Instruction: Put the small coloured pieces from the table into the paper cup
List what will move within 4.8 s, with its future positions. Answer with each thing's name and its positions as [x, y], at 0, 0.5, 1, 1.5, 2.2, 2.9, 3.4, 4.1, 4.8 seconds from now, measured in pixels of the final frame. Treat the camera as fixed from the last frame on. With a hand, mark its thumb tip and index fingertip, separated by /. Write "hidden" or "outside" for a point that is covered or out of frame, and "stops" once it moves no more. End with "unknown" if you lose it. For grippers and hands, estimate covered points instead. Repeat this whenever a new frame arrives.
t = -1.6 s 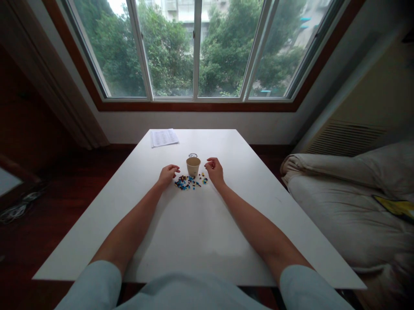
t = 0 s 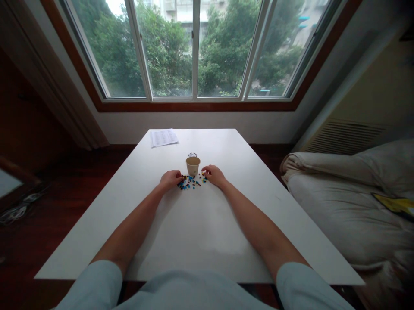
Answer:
small coloured piece: hidden [183, 176] [183, 170] [185, 164] [188, 166] [189, 167] [191, 164] hidden hidden
left hand: [183, 179]/[181, 179] [184, 179]/[182, 179] [183, 172]/[183, 171] [187, 166]/[186, 165] [190, 167]/[188, 166] [190, 168]/[189, 168] [189, 167]/[191, 163] [189, 165]/[191, 160] [185, 169]/[187, 168]
right hand: [206, 174]/[203, 172] [207, 174]/[203, 174] [205, 175]/[203, 174] [205, 175]/[203, 175] [206, 173]/[204, 173] [207, 170]/[205, 169] [207, 169]/[205, 168] [208, 169]/[205, 168] [203, 164]/[200, 159]

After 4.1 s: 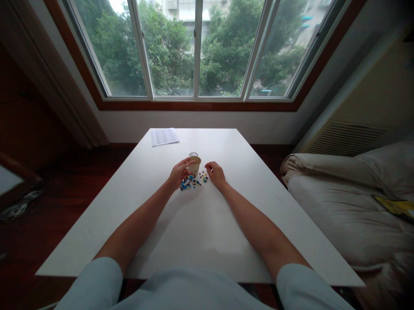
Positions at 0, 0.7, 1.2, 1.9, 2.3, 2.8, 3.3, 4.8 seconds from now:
small coloured piece: hidden hidden hidden [201, 174] [203, 171] [203, 169] stops
left hand: [190, 165]/[192, 159] [186, 168]/[188, 168] [187, 172]/[190, 172] [184, 175]/[183, 175] [182, 178]/[183, 178] [178, 183]/[181, 185] [179, 187]/[183, 187] [186, 182]/[189, 181]
right hand: [209, 168]/[206, 168] [204, 164]/[201, 159] [208, 163]/[204, 162] [203, 176]/[202, 177] [205, 174]/[204, 173] [206, 172]/[203, 171] [206, 171]/[203, 171] [208, 168]/[204, 167]

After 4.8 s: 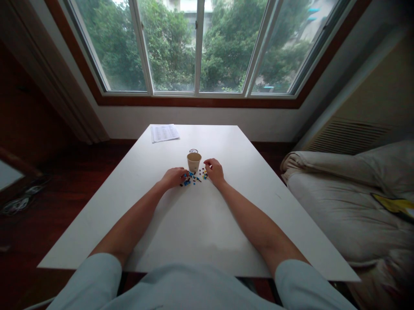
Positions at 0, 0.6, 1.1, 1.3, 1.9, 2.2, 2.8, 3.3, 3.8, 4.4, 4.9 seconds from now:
small coloured piece: [204, 163] [197, 158] hidden hidden hidden hidden hidden hidden hidden hidden hidden
small coloured piece: hidden hidden [188, 173] [189, 171] [188, 157] [190, 157] hidden hidden hidden hidden hidden
small coloured piece: hidden hidden hidden hidden hidden hidden hidden hidden [205, 173] [207, 167] [206, 165]
left hand: [185, 178]/[189, 177] [187, 177]/[188, 177] [188, 177]/[190, 177] [187, 174]/[190, 174] [189, 158]/[189, 157] [189, 159]/[189, 156] [186, 179]/[189, 179] [185, 180]/[189, 180] [184, 177]/[187, 177] [184, 176]/[187, 175] [184, 176]/[187, 173]
right hand: [208, 164]/[204, 164] [198, 167]/[196, 157] [202, 165]/[199, 159] [209, 161]/[206, 157] [209, 161]/[205, 159] [209, 162]/[205, 160] [207, 168]/[205, 169] [208, 177]/[206, 176] [206, 176]/[205, 175] [208, 169]/[208, 169] [207, 167]/[207, 165]

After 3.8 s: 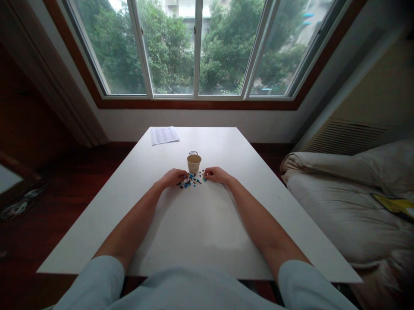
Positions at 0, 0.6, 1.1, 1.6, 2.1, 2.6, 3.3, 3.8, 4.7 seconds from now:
small coloured piece: hidden hidden [187, 173] [187, 172] [187, 163] [188, 160] hidden hidden hidden
small coloured piece: [205, 175] [207, 169] [207, 167] [206, 166] [207, 167] [206, 166] [207, 165] [206, 160] [196, 158]
left hand: [184, 179]/[188, 178] [184, 178]/[188, 176] [185, 177]/[188, 175] [185, 176]/[187, 177] [187, 165]/[187, 165] [189, 161]/[188, 161] [184, 162]/[186, 161] [178, 168]/[181, 167] [175, 167]/[178, 166]
right hand: [206, 178]/[206, 177] [208, 171]/[209, 171] [207, 169]/[207, 166] [207, 168]/[207, 166] [208, 168]/[207, 166] [207, 169]/[206, 166] [208, 167]/[207, 165] [208, 157]/[209, 157] [202, 157]/[199, 155]

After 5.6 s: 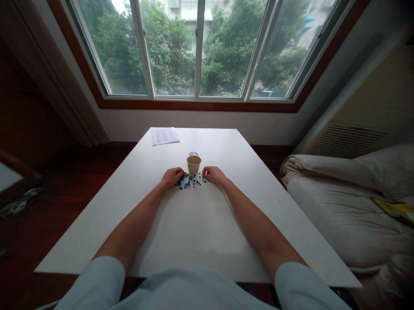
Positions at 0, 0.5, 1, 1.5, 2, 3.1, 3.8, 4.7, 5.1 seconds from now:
small coloured piece: hidden hidden hidden hidden [203, 174] [209, 168] stops
left hand: [183, 173]/[185, 174] [183, 173]/[185, 174] [191, 176]/[193, 177] [196, 181]/[201, 179] [196, 180]/[201, 176] [200, 182]/[203, 181] [200, 185]/[202, 184] [199, 183]/[200, 184] [198, 180]/[200, 181]
right hand: [205, 176]/[204, 175] [204, 177]/[201, 176] [208, 176]/[205, 177] [208, 176]/[204, 175] [206, 176]/[203, 177] [210, 169]/[210, 167] stops

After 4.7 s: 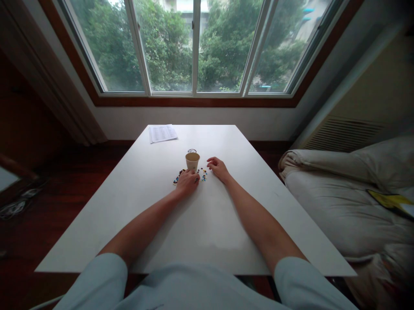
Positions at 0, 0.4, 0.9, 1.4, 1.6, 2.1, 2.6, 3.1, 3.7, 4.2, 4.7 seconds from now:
small coloured piece: [198, 177] [197, 174] [195, 170] [189, 159] [188, 159] hidden hidden hidden hidden hidden hidden
small coloured piece: [208, 164] [207, 163] [207, 163] [207, 163] [207, 164] [203, 159] [197, 157] hidden hidden hidden hidden
left hand: [198, 180]/[199, 181] [198, 177]/[199, 178] [196, 171]/[196, 171] [189, 160]/[188, 160] [188, 160]/[188, 160] [185, 160]/[186, 158] [183, 166]/[185, 164] [190, 173]/[193, 173] [193, 176]/[194, 175] stops
right hand: [209, 166]/[208, 162] [210, 166]/[208, 163] [210, 166]/[207, 163] [210, 165]/[207, 163] [210, 165]/[206, 163] [208, 160]/[204, 158] [200, 158]/[197, 154] [206, 170]/[205, 170] [207, 176]/[206, 175] stops

